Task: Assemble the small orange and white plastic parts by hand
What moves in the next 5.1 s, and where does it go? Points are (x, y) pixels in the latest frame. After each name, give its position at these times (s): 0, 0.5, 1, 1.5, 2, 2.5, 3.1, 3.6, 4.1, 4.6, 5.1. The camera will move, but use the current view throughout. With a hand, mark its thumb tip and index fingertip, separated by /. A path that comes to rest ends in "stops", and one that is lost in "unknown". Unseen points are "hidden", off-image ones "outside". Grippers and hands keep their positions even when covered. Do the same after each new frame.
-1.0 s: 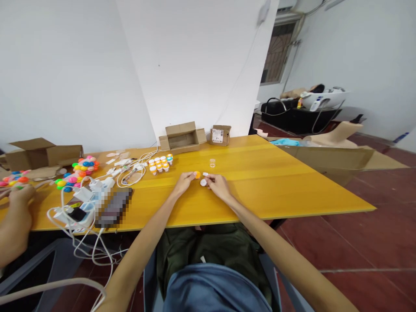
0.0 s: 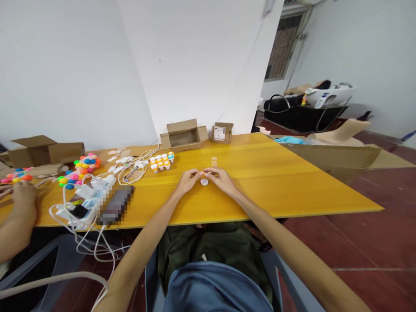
left hand: (204, 172)/(202, 178) (207, 181)/(205, 175) (206, 186)/(207, 176) stops
right hand: (203, 174)/(201, 175) (210, 173)/(212, 175) (209, 176)/(211, 178) (209, 177)/(210, 180) (209, 179)/(209, 181) (209, 180)/(209, 181) (208, 180)/(206, 179) (206, 183)/(201, 181) (206, 183)/(201, 183) stops

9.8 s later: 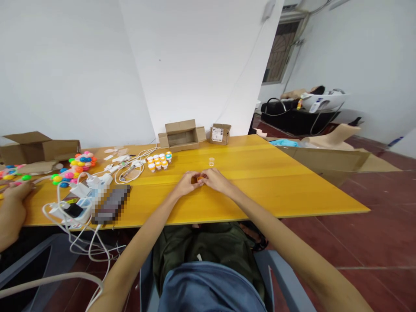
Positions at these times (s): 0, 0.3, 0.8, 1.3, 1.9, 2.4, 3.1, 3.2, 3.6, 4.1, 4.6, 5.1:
left hand: (202, 184)/(203, 179) (202, 184)/(203, 179) (203, 184)/(205, 178) (202, 180)/(202, 173) (201, 176)/(200, 171) stops
right hand: (199, 181)/(198, 182) (199, 181)/(198, 182) (200, 182)/(199, 182) (203, 175)/(202, 176) (199, 175)/(202, 174) (199, 175)/(201, 173) (198, 176)/(202, 173) (198, 175)/(202, 173) (199, 174)/(201, 174) (198, 171)/(200, 174) (199, 172)/(199, 174) (198, 176)/(198, 179)

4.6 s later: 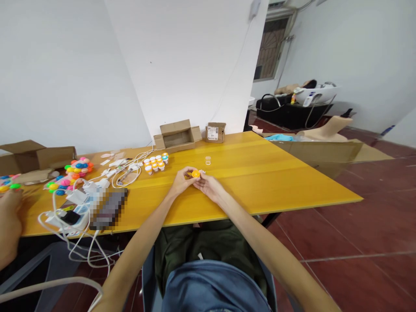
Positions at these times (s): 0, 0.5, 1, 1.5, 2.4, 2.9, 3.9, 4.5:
left hand: (199, 178)/(198, 172) (197, 178)/(196, 173) (199, 183)/(199, 180) (198, 183)/(199, 178) (201, 182)/(198, 174) (201, 182)/(199, 177) (201, 182)/(199, 179) (200, 182)/(197, 182)

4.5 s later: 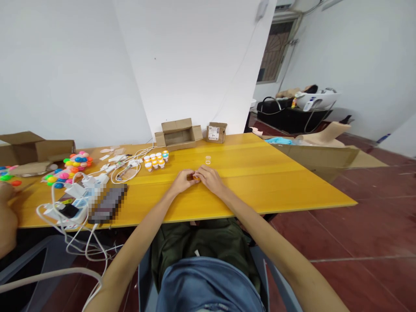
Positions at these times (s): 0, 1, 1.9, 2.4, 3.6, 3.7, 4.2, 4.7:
left hand: (199, 181)/(196, 181) (200, 180)/(197, 181) (200, 180)/(196, 180) (199, 181)/(196, 181) (198, 175)/(196, 170) (198, 176)/(197, 169) (196, 168)/(197, 167) (196, 170)/(196, 169)

